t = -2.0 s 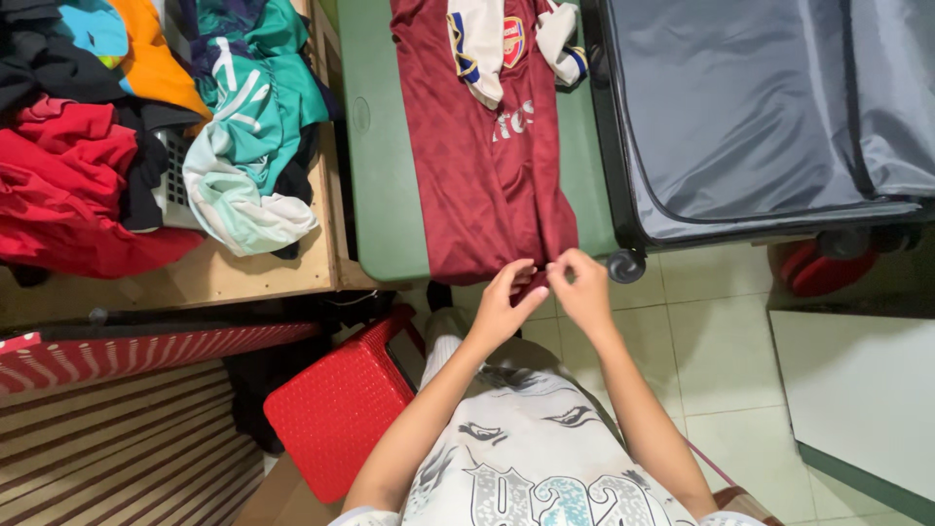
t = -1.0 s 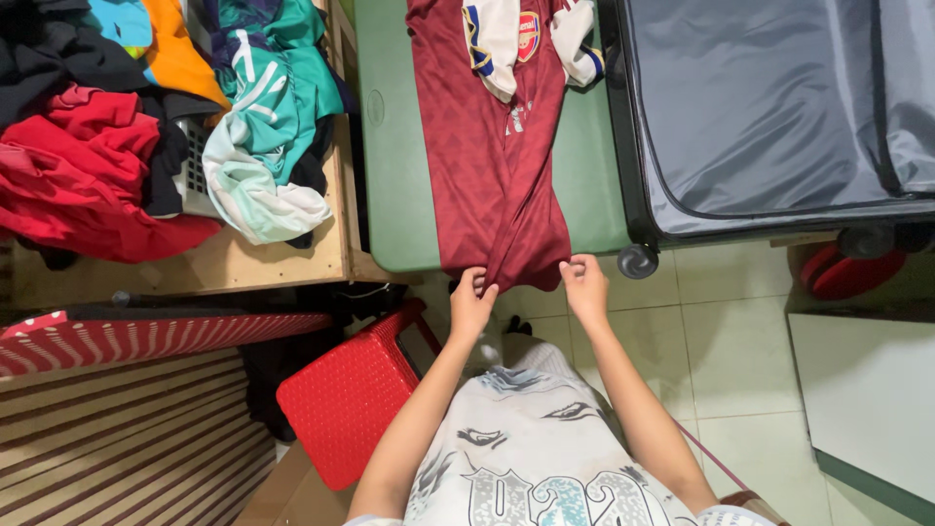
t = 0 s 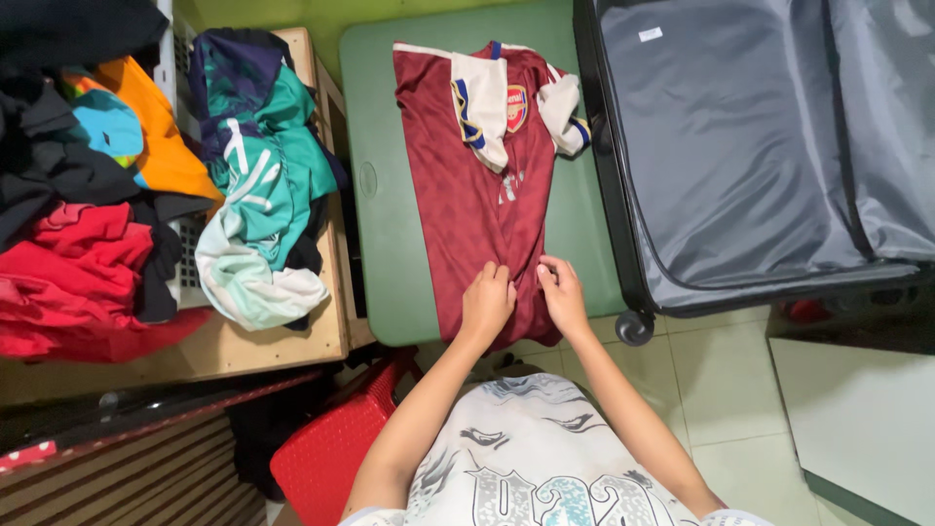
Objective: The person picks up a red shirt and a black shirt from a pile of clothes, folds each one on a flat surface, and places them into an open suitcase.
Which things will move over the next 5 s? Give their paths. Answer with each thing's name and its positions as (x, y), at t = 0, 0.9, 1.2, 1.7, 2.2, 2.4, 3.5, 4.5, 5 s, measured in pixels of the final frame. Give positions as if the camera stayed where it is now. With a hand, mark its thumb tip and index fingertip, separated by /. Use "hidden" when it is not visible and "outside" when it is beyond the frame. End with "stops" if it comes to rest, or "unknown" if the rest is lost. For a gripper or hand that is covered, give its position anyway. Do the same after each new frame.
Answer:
maroon football jersey with white sleeves: (486, 187) (481, 181) (485, 183) (485, 172) (472, 160) (470, 154) (460, 134) (456, 119) (459, 135)
left hand: (512, 285)/(505, 278) (501, 280)/(498, 279) (500, 277)/(497, 278) (492, 245)/(493, 247) (408, 93)/(409, 101) (427, 105)/(422, 105) (358, 101)/(358, 98) (380, 37)/(381, 26) (465, 112)/(451, 89)
right hand: (541, 268)/(542, 259) (562, 166)/(537, 165) (586, 131)/(563, 131) (557, 69)/(548, 66) (437, 121)/(436, 97) (480, 85)/(478, 79) (460, 6)/(466, 6) (441, 198)/(436, 186) (451, 164)/(452, 162)

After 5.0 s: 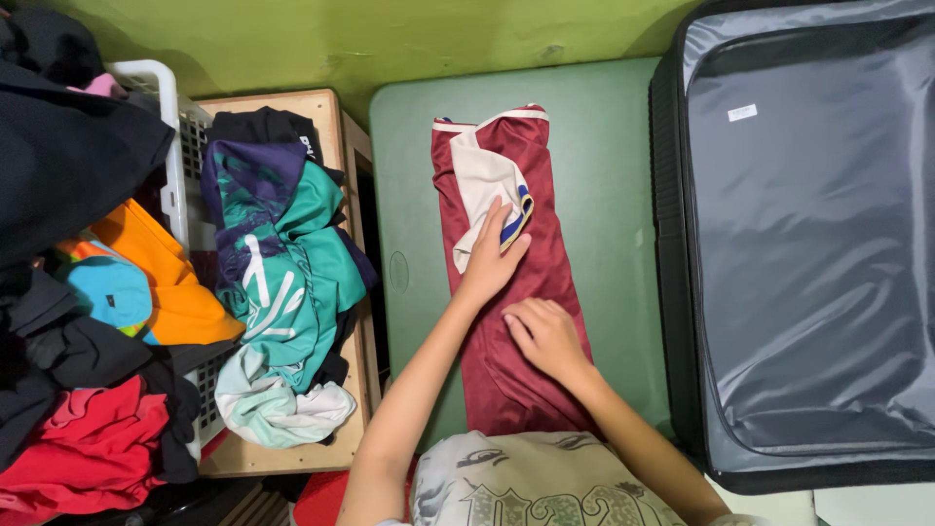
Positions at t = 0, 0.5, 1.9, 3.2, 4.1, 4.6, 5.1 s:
maroon football jersey with white sleeves: (519, 275) (524, 274) (518, 279) (525, 315) (530, 332) (531, 343) (540, 436)
left hand: (527, 238)/(509, 202) (508, 264)/(489, 233) (508, 258)/(475, 216) (533, 444)/(541, 430) (506, 481)/(458, 469) (506, 484)/(495, 475) outside
right hand: (508, 321)/(509, 316) (532, 320)/(534, 307) (521, 231)/(520, 195) (559, 414)/(575, 382) (615, 469)/(620, 469) (589, 499)/(590, 465) outside/(588, 520)

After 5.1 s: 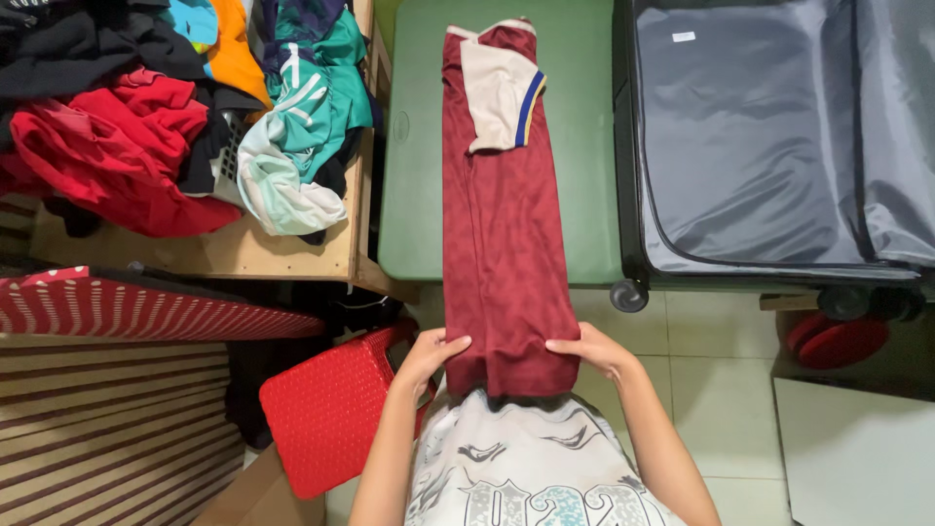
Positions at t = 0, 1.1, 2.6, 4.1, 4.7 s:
maroon football jersey with white sleeves: (505, 212) (521, 246) (516, 153) (518, 158) (503, 53)
left hand: (468, 341)/(472, 337) (451, 325)/(470, 287) (456, 97)/(459, 84) (488, 127)/(491, 130) (470, 64)/(468, 38)
right hand: (552, 342)/(544, 327) (645, 317)/(603, 279) (577, 97)/(584, 90) (530, 106)/(530, 110) (553, 84)/(558, 59)

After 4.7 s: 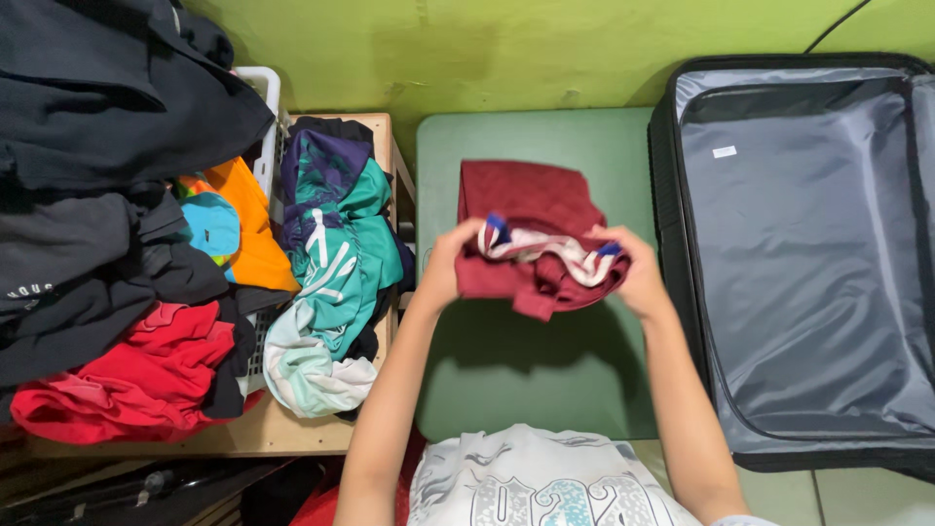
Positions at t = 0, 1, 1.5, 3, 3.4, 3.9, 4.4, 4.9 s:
maroon football jersey with white sleeves: (535, 241) (526, 264) (526, 269) (519, 275) (512, 272) (521, 271) (524, 283) (527, 289)
left hand: (499, 269)/(496, 239) (486, 303)/(461, 290) (521, 365)/(531, 337) (502, 309)/(481, 299) (526, 326)/(521, 292) (527, 321)/(520, 284) (533, 329)/(524, 296) (524, 312)/(518, 286)
right hand: (590, 264)/(595, 235) (575, 298)/(598, 296) (533, 356)/(536, 327) (528, 293)/(550, 293) (520, 280)/(546, 290) (530, 300)/(538, 281) (525, 333)/(537, 290) (520, 316)/(532, 282)

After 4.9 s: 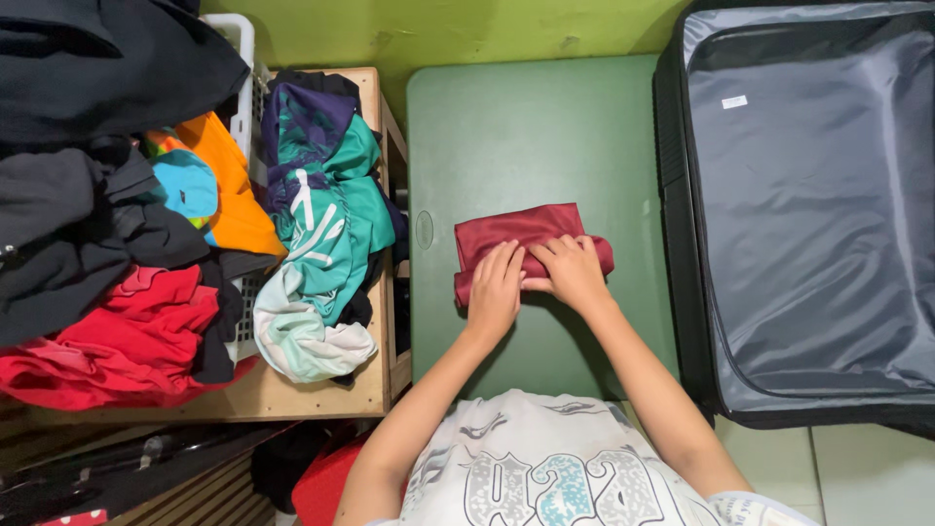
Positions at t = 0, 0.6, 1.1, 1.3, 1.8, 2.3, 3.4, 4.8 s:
maroon football jersey with white sleeves: (529, 254) (525, 243) (527, 236) (528, 237) (531, 247) (538, 268) (580, 342) (852, 373)
left hand: (526, 278)/(519, 251) (524, 284)/(516, 244) (525, 274)/(521, 219) (525, 268)/(520, 217) (522, 275)/(523, 219) (530, 294)/(529, 239) (569, 357)/(557, 328) (831, 398)/(834, 347)
right hand: (522, 283)/(534, 247) (518, 234)/(537, 223) (527, 210)/(534, 202) (528, 209)/(535, 209) (530, 238)/(540, 221) (533, 308)/(542, 241) (590, 371)/(587, 333) (846, 413)/(881, 356)

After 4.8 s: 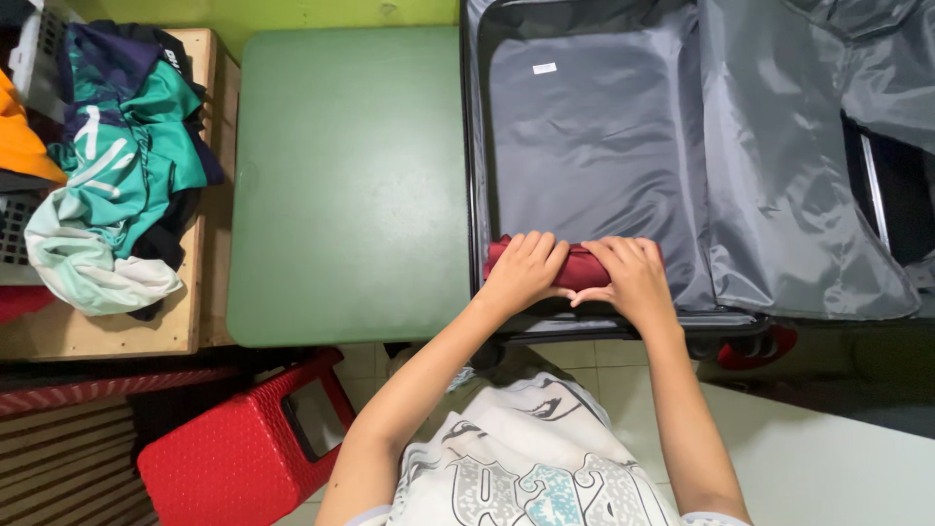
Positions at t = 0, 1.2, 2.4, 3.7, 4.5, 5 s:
maroon football jersey with white sleeves: (576, 266) (578, 285) (566, 290) (578, 290) (534, 290) (534, 290)
left hand: (571, 296)/(560, 244) (563, 305)/(551, 275) (559, 297)/(536, 266) (509, 285)/(512, 259) (381, 272)/(367, 233) (287, 287)/(235, 245)
right hand: (573, 302)/(589, 244) (569, 310)/(571, 270) (564, 290)/(570, 263) (522, 263)/(525, 240) (377, 255)/(362, 223) (251, 268)/(217, 235)

